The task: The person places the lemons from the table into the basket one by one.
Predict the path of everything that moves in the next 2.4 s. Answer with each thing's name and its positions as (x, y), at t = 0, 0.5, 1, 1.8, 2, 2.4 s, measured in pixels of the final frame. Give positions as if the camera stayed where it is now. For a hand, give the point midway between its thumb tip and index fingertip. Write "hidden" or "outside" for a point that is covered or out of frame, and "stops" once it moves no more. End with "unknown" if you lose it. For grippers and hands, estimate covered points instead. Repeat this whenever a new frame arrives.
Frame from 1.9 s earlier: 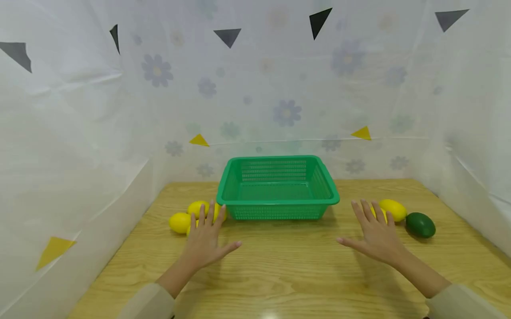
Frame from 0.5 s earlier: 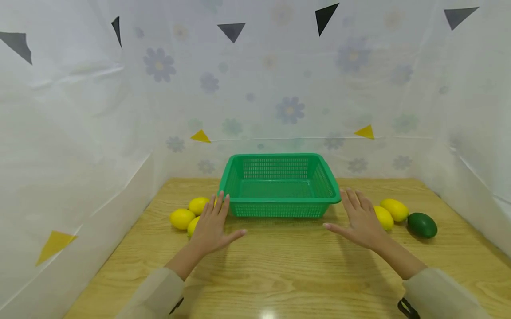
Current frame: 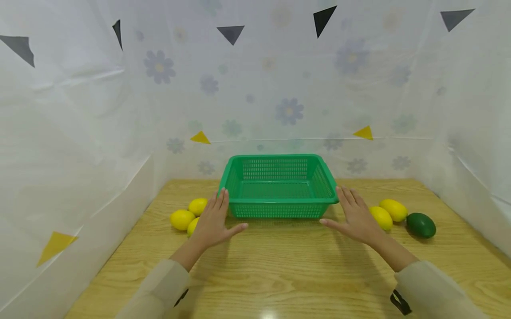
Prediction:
left hand: (239, 207) (240, 203) (242, 199) (245, 192) unknown
right hand: (332, 203) (327, 199) (321, 193) (316, 188) stops

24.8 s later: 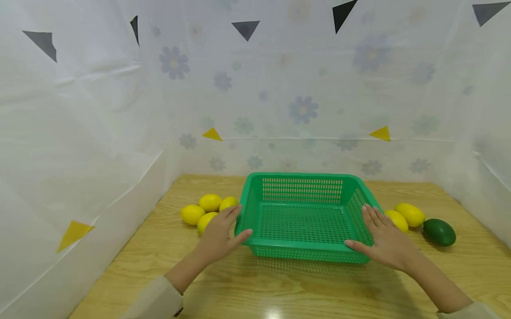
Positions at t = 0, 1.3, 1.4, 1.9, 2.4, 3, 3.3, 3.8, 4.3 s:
yellow lemon: (209, 223) (209, 223) (209, 223) (210, 223) (211, 224) (214, 226) (216, 227) (219, 222) (218, 214)
left hand: (249, 219) (216, 220) (216, 220) (214, 223) (214, 224) (216, 227) (218, 229) (220, 224) (220, 215)

